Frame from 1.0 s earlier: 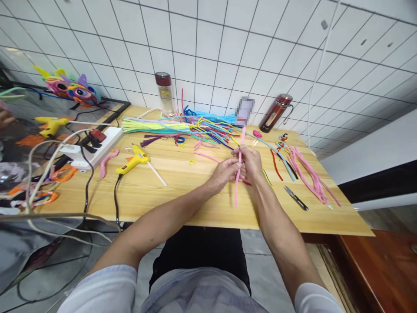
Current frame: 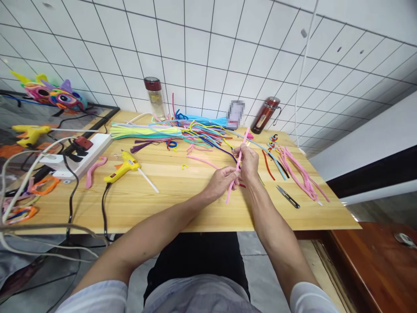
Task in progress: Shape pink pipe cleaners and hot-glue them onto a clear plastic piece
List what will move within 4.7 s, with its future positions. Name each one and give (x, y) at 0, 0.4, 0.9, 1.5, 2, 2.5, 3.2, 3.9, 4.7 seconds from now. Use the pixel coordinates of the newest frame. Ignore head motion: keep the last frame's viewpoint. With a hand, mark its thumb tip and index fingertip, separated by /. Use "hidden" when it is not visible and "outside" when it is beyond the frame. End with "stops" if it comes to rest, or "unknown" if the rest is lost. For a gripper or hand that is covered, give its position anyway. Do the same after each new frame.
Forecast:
long pink pipe cleaner: (238, 165) (237, 159) (235, 158) (234, 158) (235, 158) (231, 159) (235, 160) (239, 153) (237, 152)
left hand: (241, 172)/(240, 175) (239, 169)/(239, 172) (237, 167)/(233, 162) (234, 168)/(234, 159) (239, 169)/(240, 167) (236, 164)/(233, 170) (239, 168)/(236, 174) (245, 174)/(241, 179) (241, 173)/(241, 179)
right hand: (242, 143)/(235, 151) (238, 144)/(230, 152) stops

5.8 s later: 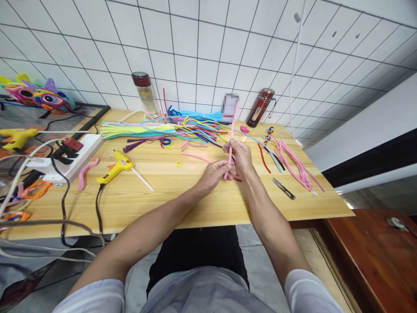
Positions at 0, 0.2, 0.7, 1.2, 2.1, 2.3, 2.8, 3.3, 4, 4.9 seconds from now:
long pink pipe cleaner: (232, 142) (231, 140) (233, 138) (227, 128) (212, 135) (222, 124) (209, 127) (217, 128) (221, 121) (222, 125)
left hand: (234, 165)/(234, 167) (233, 163)/(234, 168) (234, 168)/(226, 163) (221, 158)/(220, 160) (218, 159)/(217, 160) (217, 161)/(216, 160) (219, 159)/(218, 162) (220, 158)/(217, 158) unknown
right hand: (231, 138)/(225, 147) (231, 137)/(225, 147) (231, 138)/(225, 147) (218, 146)/(217, 153) (216, 149)/(217, 155) (221, 144)/(220, 150) (215, 150)/(216, 155) (220, 146)/(221, 151) stops

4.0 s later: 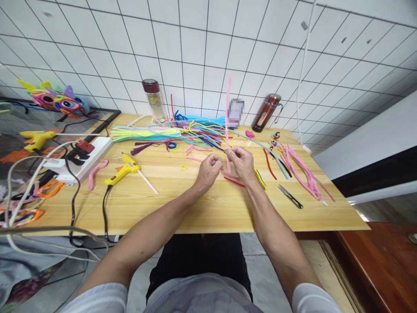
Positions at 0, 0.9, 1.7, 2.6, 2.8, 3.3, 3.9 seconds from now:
long pink pipe cleaner: (227, 127) (227, 131) (215, 128) (233, 126) (221, 131) (239, 136) (245, 137)
right hand: (225, 150)/(226, 156) (228, 150)/(228, 155) (221, 155)/(221, 160) (225, 151)/(225, 156) (223, 151)/(223, 156) (234, 144)/(230, 149) (242, 140)/(237, 144)

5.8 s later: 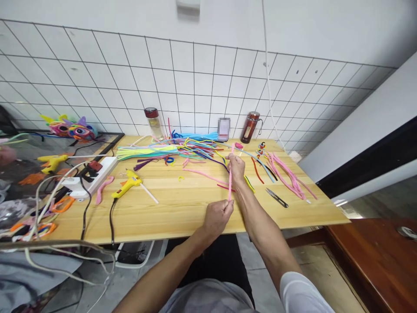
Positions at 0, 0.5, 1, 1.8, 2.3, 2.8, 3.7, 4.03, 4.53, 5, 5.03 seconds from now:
long pink pipe cleaner: (231, 177) (229, 180) (223, 183) (216, 192) (217, 192) (209, 179) (202, 172) (204, 177) (220, 179) (284, 167) (284, 166)
left hand: (231, 201)/(221, 213) (230, 206)/(219, 216) (228, 170)/(223, 184) (220, 170)/(220, 181) (222, 170)/(222, 181) (202, 157)/(207, 164) (200, 156)/(203, 164) (201, 159)/(204, 164) (203, 161)/(206, 164) (206, 162)/(209, 166) (206, 162)/(209, 166)
right hand: (231, 151)/(226, 158) (226, 145)/(223, 153) unknown

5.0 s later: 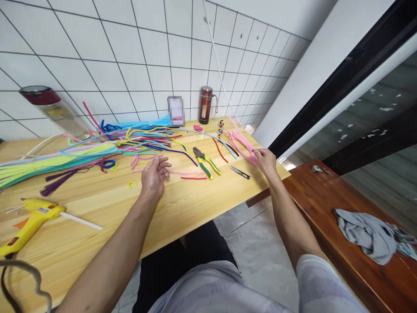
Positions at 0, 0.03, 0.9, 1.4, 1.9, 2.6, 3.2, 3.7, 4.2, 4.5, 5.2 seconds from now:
long pink pipe cleaner: (175, 173) (175, 173) (175, 173) (175, 173) (175, 173) (159, 157) (168, 170) (169, 174) (162, 173) (165, 158) (156, 151)
right hand: (255, 151)/(251, 155) (255, 151)/(251, 155) (235, 143)/(240, 141) (235, 140)/(239, 141) (216, 144)/(215, 140) (183, 158)/(184, 161) (187, 182)/(194, 187) (190, 192)/(195, 196) (180, 195)/(186, 201) (180, 180)/(184, 188) (180, 179)/(182, 185)

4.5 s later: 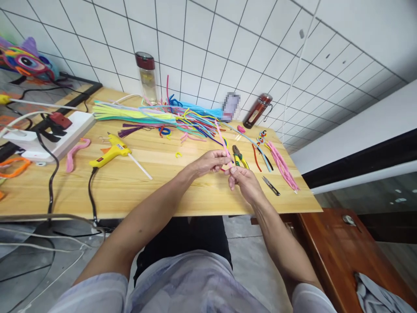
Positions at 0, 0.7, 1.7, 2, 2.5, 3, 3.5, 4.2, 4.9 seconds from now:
long pink pipe cleaner: (223, 144) (217, 136) (220, 151) (222, 159) (228, 168) (261, 166) (279, 159) hidden hidden
short magenta pipe cleaner: (228, 173) (228, 173) (228, 173) (228, 173) (228, 173) (228, 173) (228, 173) (225, 171) (224, 163)
left hand: (232, 159)/(229, 161) (235, 164)/(229, 167) (224, 146)/(219, 150) (219, 141)/(213, 146) (228, 153)/(221, 156) (229, 154)/(222, 160) (230, 157)/(224, 164) (212, 144)/(213, 153) (223, 150)/(222, 159)
right hand: (231, 168)/(226, 176) (229, 167)/(223, 173) (226, 176)/(223, 181) (233, 187)/(231, 196) (238, 187)/(232, 193) (275, 179)/(267, 181) (287, 165)/(285, 166) (229, 172)/(228, 174) (223, 166)/(224, 170)

